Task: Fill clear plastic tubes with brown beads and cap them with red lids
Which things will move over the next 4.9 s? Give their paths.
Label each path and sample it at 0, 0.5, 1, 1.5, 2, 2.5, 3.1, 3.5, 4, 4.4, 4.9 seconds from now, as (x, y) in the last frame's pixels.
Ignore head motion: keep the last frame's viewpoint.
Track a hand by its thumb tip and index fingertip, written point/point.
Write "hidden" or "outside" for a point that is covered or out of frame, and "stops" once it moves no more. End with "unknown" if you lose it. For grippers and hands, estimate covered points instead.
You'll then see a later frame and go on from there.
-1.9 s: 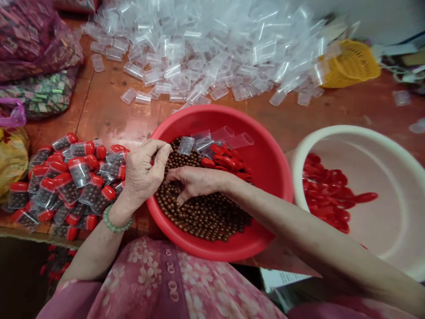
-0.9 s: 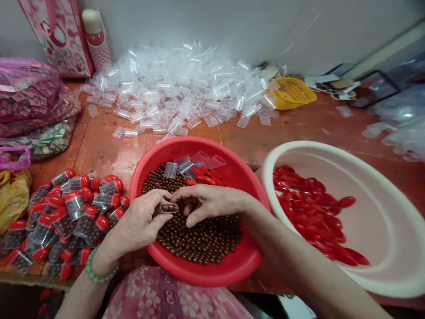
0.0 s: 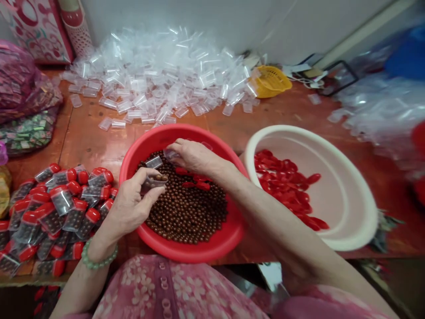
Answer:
clear plastic tube: (155, 181) (158, 188) (161, 188) (157, 185) (156, 182) (155, 181) (161, 189) (160, 187) (159, 183) (156, 186) (156, 185)
red lid: hidden hidden (181, 179) (174, 186) (171, 182) (169, 181) (166, 170) (168, 174) (167, 166) (157, 176) (158, 177)
left hand: (163, 187)/(164, 178) (171, 195)/(169, 186) (179, 194)/(173, 186) (175, 190)/(168, 181) (173, 186)/(169, 179) (172, 185)/(169, 179) (163, 202)/(176, 186) (168, 194)/(175, 185) (170, 192)/(174, 180) (174, 194)/(176, 182) (176, 190)/(174, 187)
right hand: (174, 158)/(169, 153) (195, 183)/(188, 186) (185, 165)/(186, 164) (179, 188)/(165, 170) (172, 186)/(162, 178) (175, 186)/(159, 171) (168, 169)/(161, 164) (171, 175)/(162, 172) (170, 165)/(166, 159) (161, 178)/(158, 173) (163, 182)/(158, 180)

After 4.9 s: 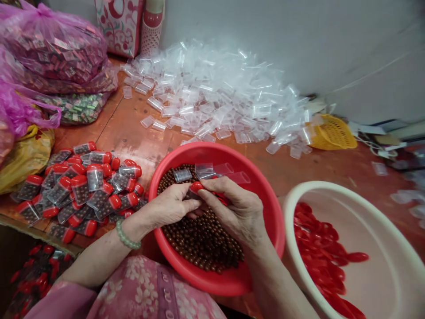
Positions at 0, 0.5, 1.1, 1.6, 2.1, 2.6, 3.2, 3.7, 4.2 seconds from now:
clear plastic tube: (192, 194) (193, 195) (193, 196) (188, 205) hidden hidden hidden hidden hidden
red lid: (197, 187) (197, 187) (197, 189) (191, 195) hidden hidden hidden hidden hidden
clear plastic tube: (183, 175) (183, 175) (183, 175) (183, 175) (183, 175) (183, 175) (181, 175) (189, 182) hidden
left hand: (216, 207)/(211, 203) (210, 204)/(209, 201) (216, 203)/(211, 203) (189, 180)/(196, 198) (166, 166)/(192, 172) (152, 166)/(149, 151) (154, 160)/(155, 154) (175, 171)/(183, 169) (177, 173)/(183, 172)
right hand: (201, 193)/(197, 190) (183, 210)/(197, 181) (186, 205)/(194, 182) (178, 207)/(186, 183) unknown

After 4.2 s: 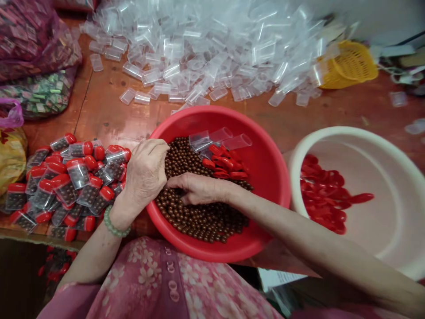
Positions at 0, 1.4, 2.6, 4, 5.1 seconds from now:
clear plastic tube: hidden (185, 171) (182, 161) (180, 163) (177, 156)
red lid: hidden hidden (229, 159) (201, 168) (198, 162)
left hand: (164, 154)/(172, 151) (200, 180)/(193, 180) (212, 173)/(204, 156) (207, 180)/(198, 160) (194, 153)/(194, 154)
right hand: (182, 200)/(170, 199) (206, 181)/(207, 169) (225, 167)/(214, 167) (196, 192)/(197, 160) (201, 168)/(200, 157)

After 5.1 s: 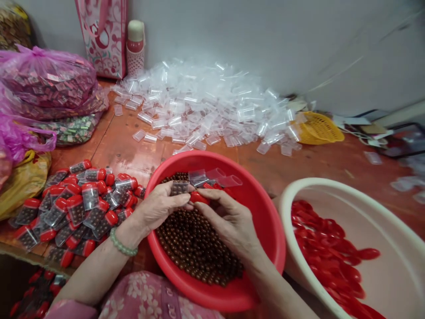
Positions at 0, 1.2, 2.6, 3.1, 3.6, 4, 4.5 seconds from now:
clear plastic tube: (180, 189) (188, 195) (189, 198) (189, 199) (188, 200) (187, 199) (182, 194)
red lid: (198, 197) (194, 185) (195, 190) (201, 193) (215, 189) (192, 184) (184, 181)
left hand: (193, 189)/(194, 189) (204, 207)/(195, 209) (198, 209)/(194, 209) (198, 211)/(197, 210) (196, 215)/(202, 204) (189, 201)/(199, 202) (194, 193)/(193, 197)
right hand: (200, 202)/(199, 193) (196, 188)/(193, 177) (197, 193)/(192, 184) (203, 197)/(196, 190) (212, 191)/(208, 183) (192, 185)/(192, 178) (185, 185)/(187, 178)

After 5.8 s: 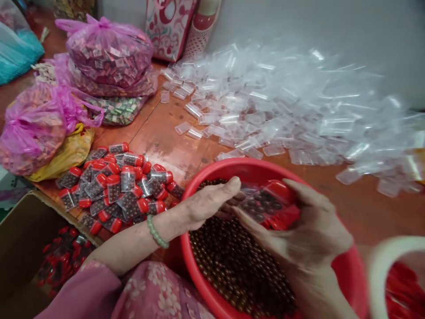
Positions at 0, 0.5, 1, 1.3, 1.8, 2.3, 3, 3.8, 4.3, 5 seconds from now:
clear plastic tube: (259, 206) (196, 183) (158, 169) (159, 170) stops
red lid: (280, 192) (236, 227) (168, 172) (171, 168) stops
clear plastic tube: (249, 188) (249, 188) (249, 188) (249, 182) (223, 187) (210, 201) hidden hidden (238, 223) (249, 206)
left hand: (239, 179)/(254, 203) (227, 197)/(226, 225) (165, 174)/(155, 176) (186, 178)/(179, 175) (226, 185)/(231, 187) (221, 183)/(226, 186) (222, 183)/(225, 186) (224, 183)/(225, 188) (229, 226)/(251, 194) (263, 223)/(266, 218)
right hand: (228, 210)/(269, 181) (200, 232)/(220, 206) (266, 198)/(259, 193) (240, 185)/(255, 182) (223, 193)/(221, 180) (208, 206)/(203, 190) (196, 221)/(197, 208) (209, 235)/(193, 231) (233, 239)/(219, 217) (299, 211)/(286, 200)

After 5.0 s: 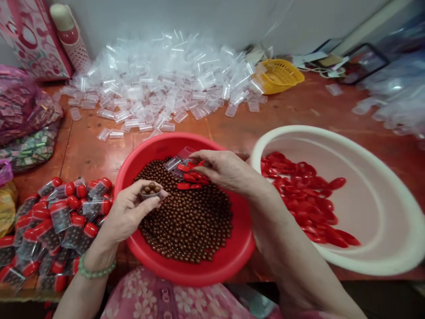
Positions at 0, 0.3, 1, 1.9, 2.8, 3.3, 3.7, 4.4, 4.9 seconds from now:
clear plastic tube: (151, 191) (155, 193) (155, 191) (152, 192) (155, 202) (154, 195) (150, 195) (152, 197) (152, 191)
red lid: hidden hidden hidden (170, 192) (170, 173) (172, 175) (169, 176) (151, 190) (173, 185)
left hand: (161, 199)/(165, 192) (162, 200)/(166, 191) (164, 198)/(167, 188) (165, 199)/(164, 193) (164, 211)/(170, 198) (166, 206)/(170, 197) (163, 205)/(166, 199) (164, 205)/(175, 194) (161, 198)/(165, 193)
right hand: (194, 168)/(186, 164) (192, 174)/(191, 173) (184, 188)/(185, 191) (171, 194)/(169, 188) (165, 177)/(172, 167) (171, 178)/(170, 167) (169, 181)/(168, 169) (157, 195)/(146, 189) (177, 191)/(171, 183)

